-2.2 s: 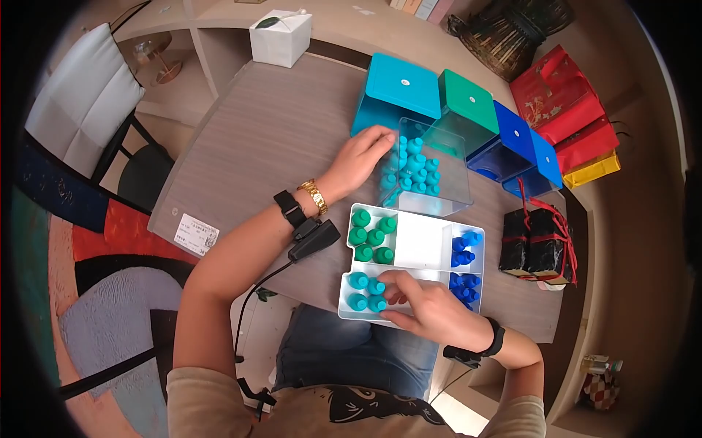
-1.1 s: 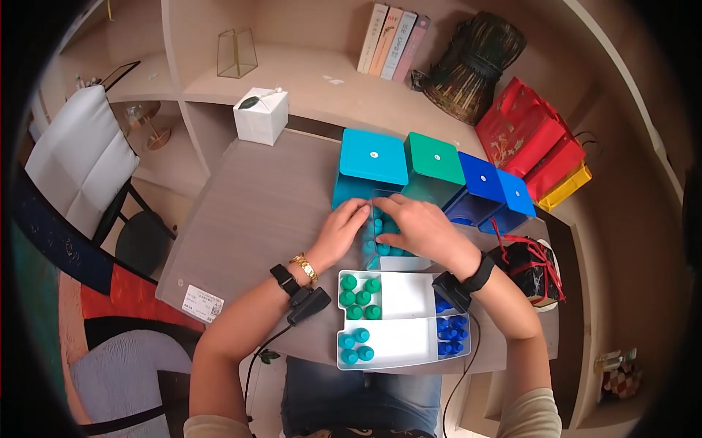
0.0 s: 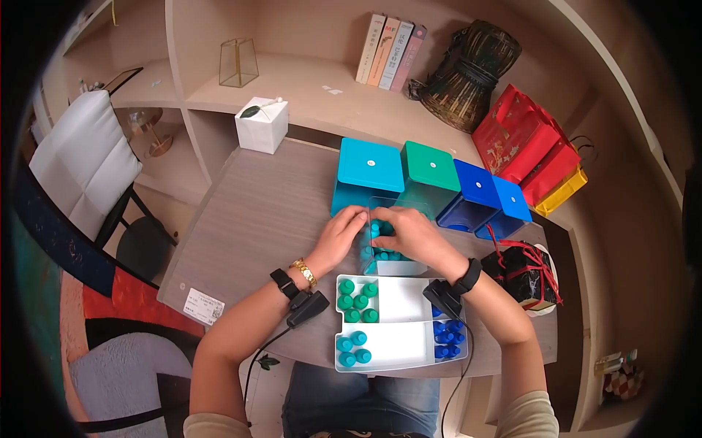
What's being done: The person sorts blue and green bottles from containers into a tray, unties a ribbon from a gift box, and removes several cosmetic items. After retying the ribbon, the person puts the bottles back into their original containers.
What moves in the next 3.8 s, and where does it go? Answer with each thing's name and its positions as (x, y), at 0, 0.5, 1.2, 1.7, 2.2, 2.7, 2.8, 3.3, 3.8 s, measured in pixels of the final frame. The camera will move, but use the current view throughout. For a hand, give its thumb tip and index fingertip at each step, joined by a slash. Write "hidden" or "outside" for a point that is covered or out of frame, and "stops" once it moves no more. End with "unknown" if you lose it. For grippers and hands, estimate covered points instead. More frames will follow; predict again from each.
bunch of small teal bottles: (380, 228) (384, 227) (383, 343) (382, 345) stops
right hand: (375, 245)/(371, 219) (383, 238)/(379, 217) (401, 359)/(381, 346) (397, 363)/(377, 341) (406, 352)/(396, 332) (398, 350)/(394, 333) (398, 350)/(393, 331) (420, 359)/(417, 342) (430, 353)/(417, 342)

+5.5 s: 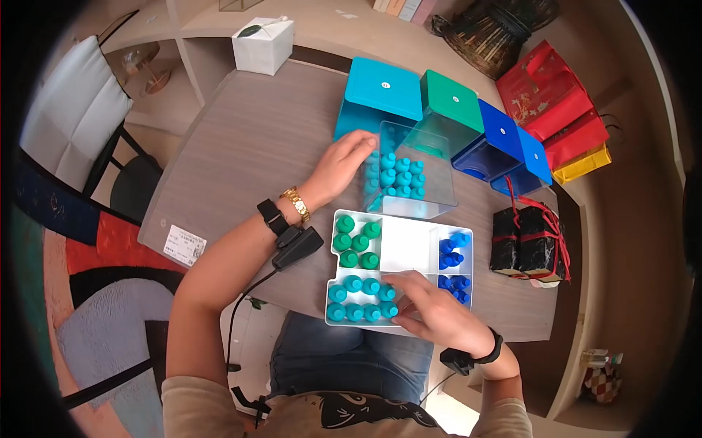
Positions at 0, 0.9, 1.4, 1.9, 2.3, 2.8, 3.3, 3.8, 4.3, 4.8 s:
right hand: (398, 323)/(387, 281) (368, 328)/(351, 283) (381, 323)/(366, 283) (407, 197)/(389, 168) (389, 204)/(370, 187) (389, 199)/(368, 191) (399, 188)/(384, 180) (401, 204)/(380, 171) (396, 204)/(378, 180) (389, 207)/(374, 188)

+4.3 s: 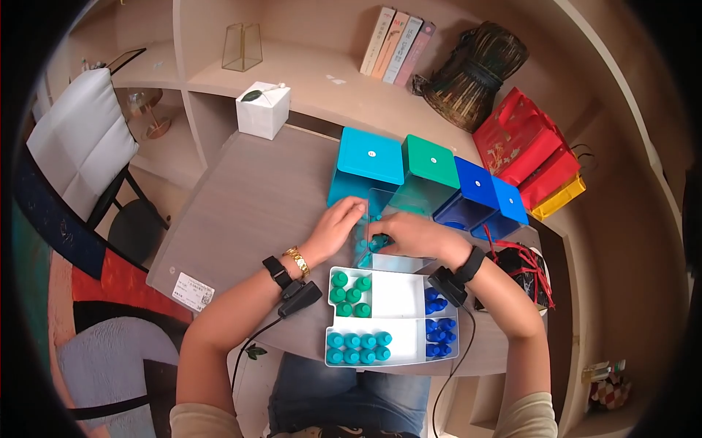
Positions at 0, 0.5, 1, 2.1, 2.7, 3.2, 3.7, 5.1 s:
bunch of small teal bottles: hidden (376, 242) (376, 242) (404, 229) (402, 346) stops
bunch of small teal bottles: hidden hidden hidden hidden (383, 229) (383, 229) (377, 230) (395, 338)
right hand: (383, 258)/(368, 238) (378, 261)/(364, 245) (376, 262)/(356, 245) (403, 249)/(393, 227) (412, 366)/(397, 351) (437, 299)/(428, 286) (377, 248)/(370, 224) (411, 357)/(393, 341)

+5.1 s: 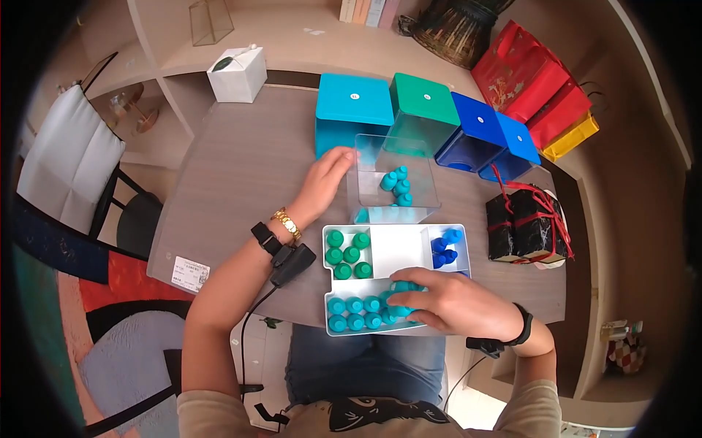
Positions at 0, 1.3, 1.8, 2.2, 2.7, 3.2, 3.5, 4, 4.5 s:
bunch of small teal bottles: (401, 298) (418, 294) (418, 294) (418, 294) (418, 294) (418, 294) (418, 294) hidden hidden
bunch of small teal bottles: hidden hidden hidden (379, 193) (367, 201) (363, 200) (392, 174) (357, 292) (344, 298)
left hand: (345, 155)/(356, 157) (349, 162)/(347, 131) (370, 201)/(357, 128) (369, 202)/(359, 129) unknown
right hand: (418, 320)/(395, 303) (410, 201)/(381, 184) (403, 198)/(383, 194) (402, 203)/(379, 183) (381, 217)/(360, 200) (378, 214)/(359, 200) (401, 191)/(381, 168) (391, 313)/(369, 304) (379, 322)/(349, 307)

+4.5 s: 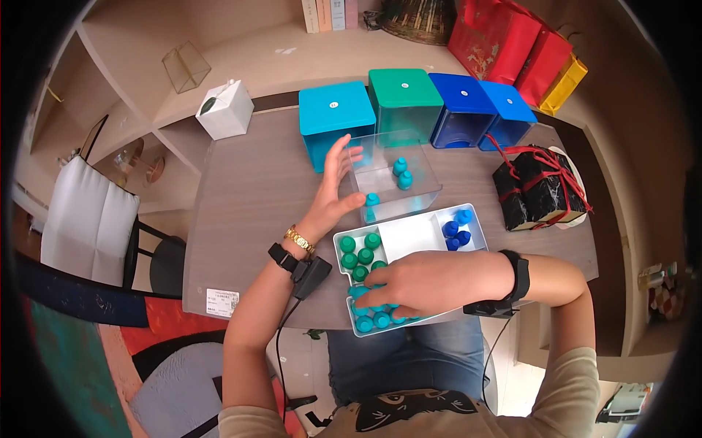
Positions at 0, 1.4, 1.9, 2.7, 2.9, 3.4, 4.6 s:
bunch of small teal bottles: (366, 298) (392, 292) stops
bunch of small teal bottles: (403, 174) (395, 194) (386, 203) (384, 197) (385, 190) (429, 262) (429, 276)
left hand: (364, 200)/(346, 135) (361, 185)/(345, 141) (364, 187)/(351, 144) stops
right hand: (399, 315)/(367, 305) (410, 201)/(391, 195) (403, 214)/(387, 209) (387, 216)/(379, 207) (392, 202)/(381, 192) (443, 280)/(423, 268) (384, 200)/(362, 165)

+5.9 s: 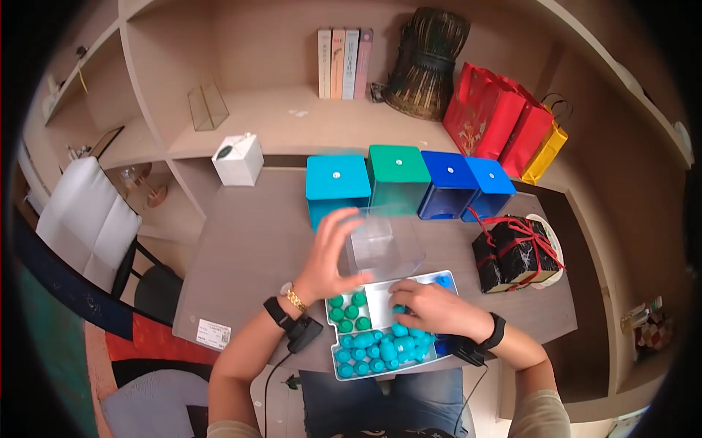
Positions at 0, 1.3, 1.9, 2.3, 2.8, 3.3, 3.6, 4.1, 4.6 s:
clear plastic drawer: (384, 244) (358, 245) (354, 219) (348, 216) (333, 199) (331, 187) (330, 184) stops
white compartment tray: (396, 325) (396, 325) (396, 325) (396, 325) (396, 325) (396, 325) (396, 325) (399, 322) (388, 293)
left hand: (370, 272)/(359, 222) (341, 248)/(330, 251) (337, 236)/(334, 234) (333, 230)/(331, 226) (308, 211)/(295, 191) (315, 204)/(294, 180) (317, 193)/(303, 179) (314, 210)/(296, 198) (340, 231)/(353, 237)
right hand: (398, 317)/(397, 306) (446, 259)/(442, 261) (441, 269)/(438, 267) (441, 269)/(438, 268) (440, 269)/(437, 268) (440, 267)/(428, 265) (438, 274)/(427, 273) (444, 281)/(433, 275) (440, 265)/(436, 260)

